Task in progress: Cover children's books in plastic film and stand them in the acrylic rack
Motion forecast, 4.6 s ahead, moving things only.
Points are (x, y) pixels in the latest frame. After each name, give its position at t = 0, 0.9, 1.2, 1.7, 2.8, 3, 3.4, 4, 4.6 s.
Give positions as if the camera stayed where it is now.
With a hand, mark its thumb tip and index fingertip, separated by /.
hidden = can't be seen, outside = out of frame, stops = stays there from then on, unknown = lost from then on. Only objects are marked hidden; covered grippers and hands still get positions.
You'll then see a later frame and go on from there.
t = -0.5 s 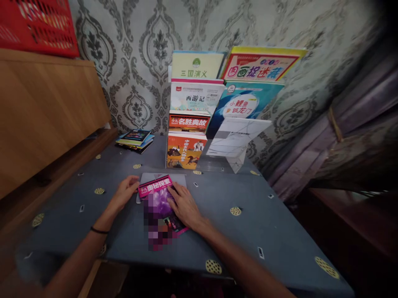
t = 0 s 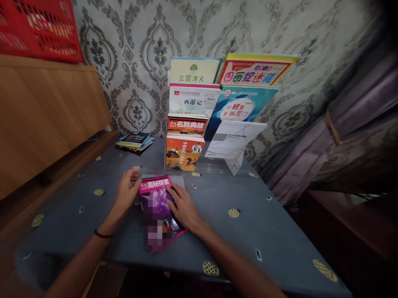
purple and black children's book: (160, 210) (173, 198) (168, 196) (163, 207) stops
left hand: (142, 179)/(141, 174) (163, 182)/(160, 174) (173, 184)/(174, 181) (157, 201)/(157, 193) (161, 194)/(172, 183) (150, 187)/(159, 181) (139, 196)/(153, 192) (149, 210)/(163, 206) (148, 225)/(161, 224)
right hand: (168, 200)/(165, 187) (181, 188)/(178, 187) (182, 187)/(170, 181) (168, 205)/(164, 194) (181, 195)/(179, 186) (179, 196)/(176, 190) (176, 198)/(171, 197) (181, 196)/(172, 189) (177, 198)/(172, 190)

